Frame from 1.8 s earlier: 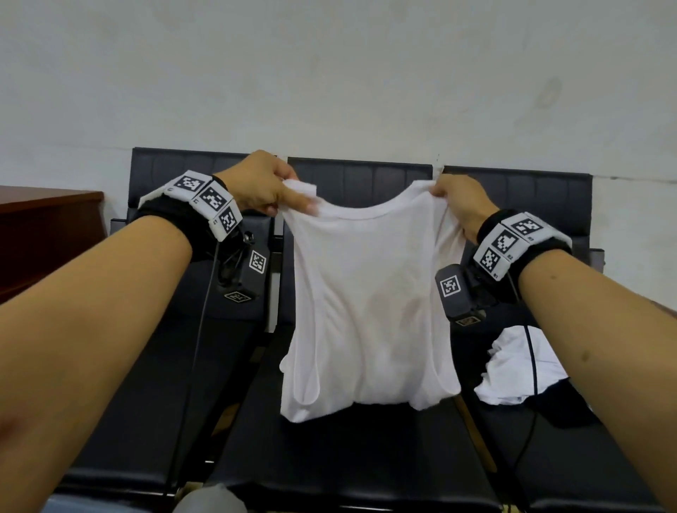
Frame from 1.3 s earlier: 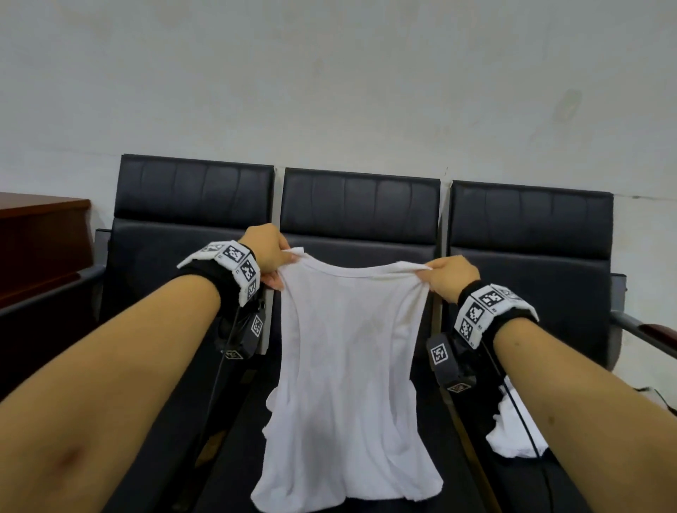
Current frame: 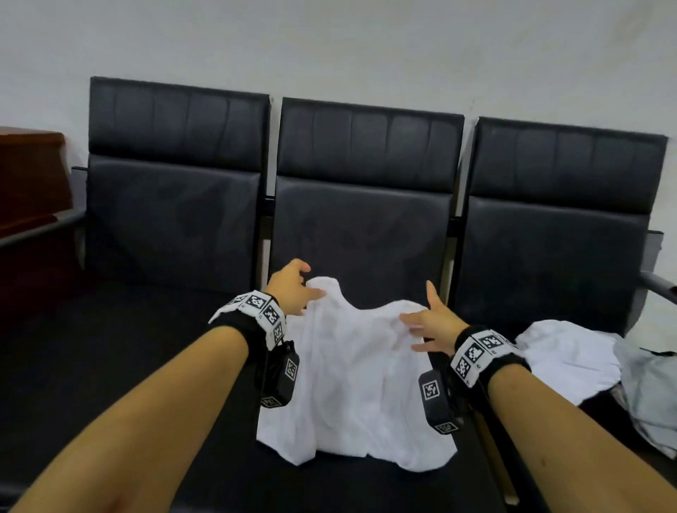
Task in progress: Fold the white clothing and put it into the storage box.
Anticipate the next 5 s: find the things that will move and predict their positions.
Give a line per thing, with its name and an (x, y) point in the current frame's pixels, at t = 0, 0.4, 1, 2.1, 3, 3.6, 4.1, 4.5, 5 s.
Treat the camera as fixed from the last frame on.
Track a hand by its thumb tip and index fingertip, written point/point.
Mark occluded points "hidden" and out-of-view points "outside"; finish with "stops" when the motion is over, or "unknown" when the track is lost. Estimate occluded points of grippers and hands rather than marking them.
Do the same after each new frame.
white tank top: (358, 381) (355, 387) (359, 389) (341, 311) (348, 347) (370, 245) (343, 375) (340, 399) (340, 382)
left hand: (323, 292)/(310, 275) (315, 427)/(299, 411) (275, 401)/(265, 401) (184, 130)/(175, 132) (199, 160)/(189, 164) (231, 144)/(226, 147) (208, 366)/(201, 362) (198, 390)/(203, 384) (285, 297)/(275, 298)
right hand: (398, 317)/(420, 284) (403, 416)/(398, 412) (446, 422)/(457, 433) (559, 216)/(551, 206) (565, 206)/(553, 208) (535, 185)/(521, 188) (481, 371)/(476, 369) unknown

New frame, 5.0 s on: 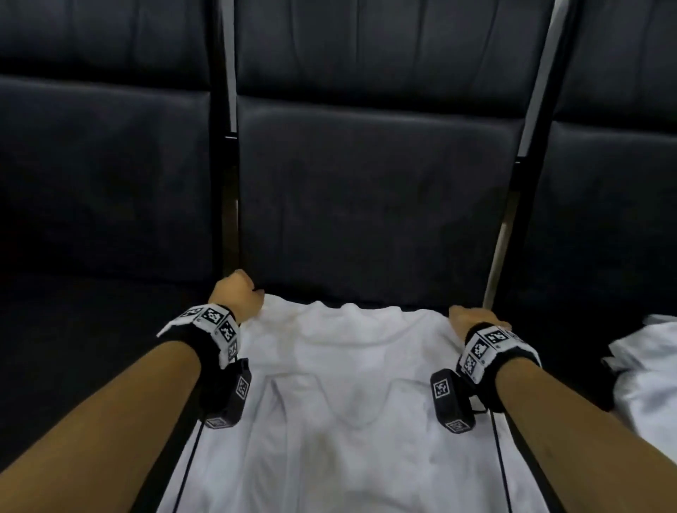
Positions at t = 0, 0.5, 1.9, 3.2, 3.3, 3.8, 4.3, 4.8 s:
white tank top: (349, 418) (350, 415) (351, 459) (352, 392) (354, 394) (354, 411) (355, 426) (357, 426)
left hand: (263, 290)/(248, 291) (269, 293)/(257, 296) (294, 343)/(281, 337) (304, 287)/(302, 292) (305, 290)/(303, 292) (268, 320)/(265, 323) (197, 480)/(192, 472) (205, 498)/(183, 466)
right hand: (452, 306)/(473, 322) (446, 305)/(452, 324) (430, 347)/(432, 343) (406, 300)/(405, 302) (404, 302)/(407, 305) (441, 339)/(444, 346) (540, 509)/(524, 479) (494, 512)/(510, 481)

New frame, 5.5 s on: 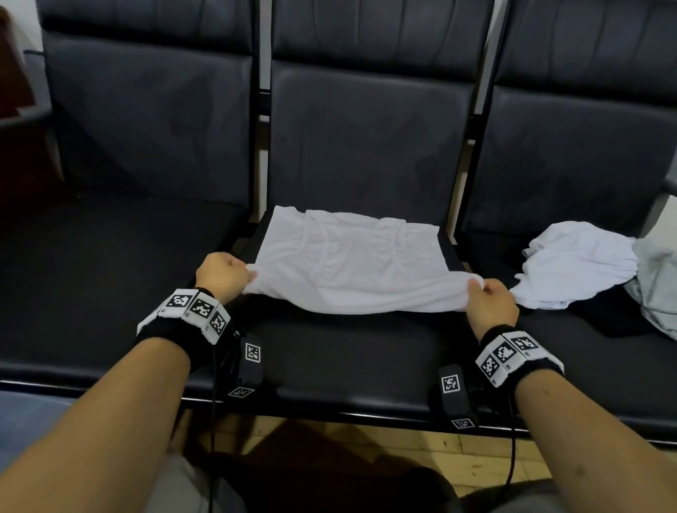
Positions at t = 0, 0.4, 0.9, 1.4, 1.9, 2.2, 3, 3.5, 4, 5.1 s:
white tank top: (354, 264) (351, 275) (351, 277) (353, 279) stops
left hand: (248, 272)/(246, 272) (239, 298)/(232, 304) (253, 300)/(252, 278) (263, 288)/(232, 277) (255, 272)/(250, 280) (253, 262)/(249, 274) (253, 306)/(233, 297) (280, 332)/(273, 315) (242, 328)/(269, 306) (239, 316)/(251, 313)
right hand: (476, 279)/(473, 288) (468, 306)/(472, 311) (448, 302)/(439, 288) (458, 309)/(464, 310) (474, 303)/(479, 307) (449, 308)/(458, 323) (479, 319)/(493, 318) (464, 318)/(453, 309) (467, 345)/(446, 308) (469, 342)/(452, 313)

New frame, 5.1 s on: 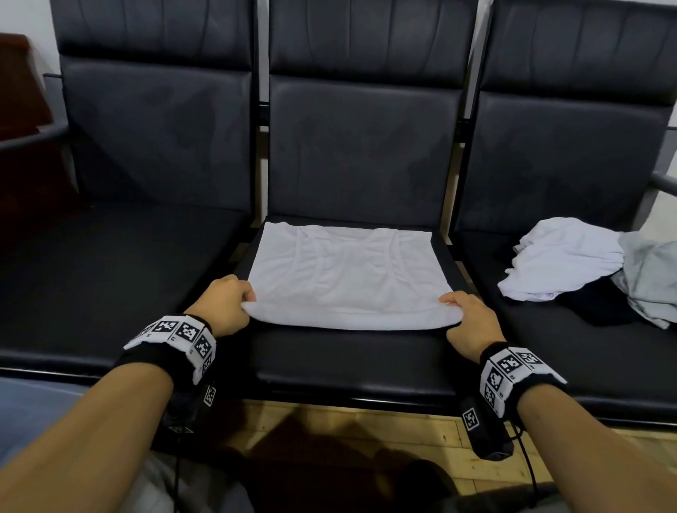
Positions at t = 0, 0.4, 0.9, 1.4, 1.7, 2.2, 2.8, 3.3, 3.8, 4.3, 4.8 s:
white tank top: (349, 278) (350, 278) (343, 295) (341, 281) (337, 290) (340, 292) (336, 285) (335, 287) (336, 287) (344, 285) (354, 278)
left hand: (241, 310)/(252, 307) (246, 302)/(242, 303) (212, 276)/(192, 270) (246, 229)/(244, 234) (246, 243)/(243, 248) (255, 252)/(244, 249) (333, 303)/(318, 272) (302, 245)/(282, 250) (258, 275)/(230, 277) (260, 258)/(244, 276) (290, 239)/(289, 257)
right hand: (458, 331)/(441, 304) (457, 310)/(449, 308) (484, 289)/(484, 293) (438, 248)/(436, 242) (423, 256)/(426, 256) (428, 262)/(436, 258) (345, 289)/(364, 272) (350, 282)/(367, 264) (315, 255)/(323, 246) (306, 268)/(318, 260) (312, 241)/(307, 248)

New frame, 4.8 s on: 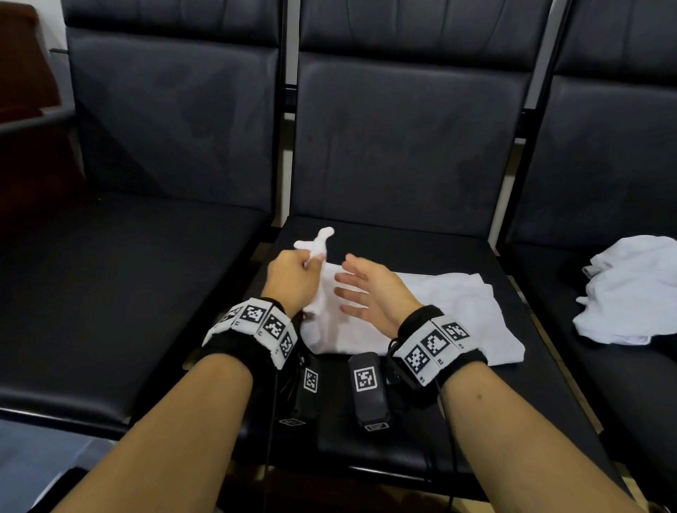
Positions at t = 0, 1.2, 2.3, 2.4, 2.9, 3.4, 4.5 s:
white tank top: (397, 309) (399, 288) (422, 316) (423, 316) (433, 317) (439, 319) (428, 329)
left hand: (318, 254)/(317, 279) (373, 321)/(363, 274) (385, 321)/(387, 295) (385, 295)/(380, 282) (380, 302)/(372, 306) (398, 293)/(376, 302) (392, 292)/(371, 308)
right hand: (347, 259)/(339, 265) (429, 248)/(417, 254) (465, 300)/(481, 287) (476, 295)/(481, 286) (492, 293)/(486, 277) (514, 309)/(515, 318) (485, 298)/(491, 312)

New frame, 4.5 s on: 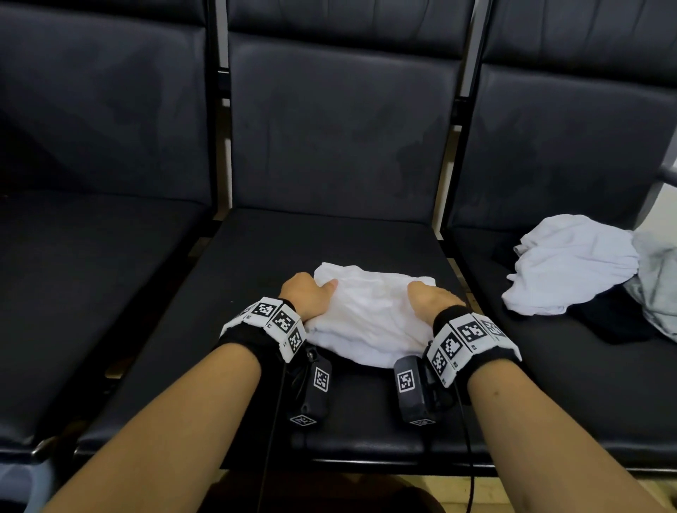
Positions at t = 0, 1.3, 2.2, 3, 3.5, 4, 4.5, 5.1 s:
white tank top: (370, 314) outside outside outside outside outside stops
left hand: (332, 280)/(314, 297) outside outside outside outside outside outside outside
right hand: (422, 280)/(430, 293) outside outside outside outside outside outside outside

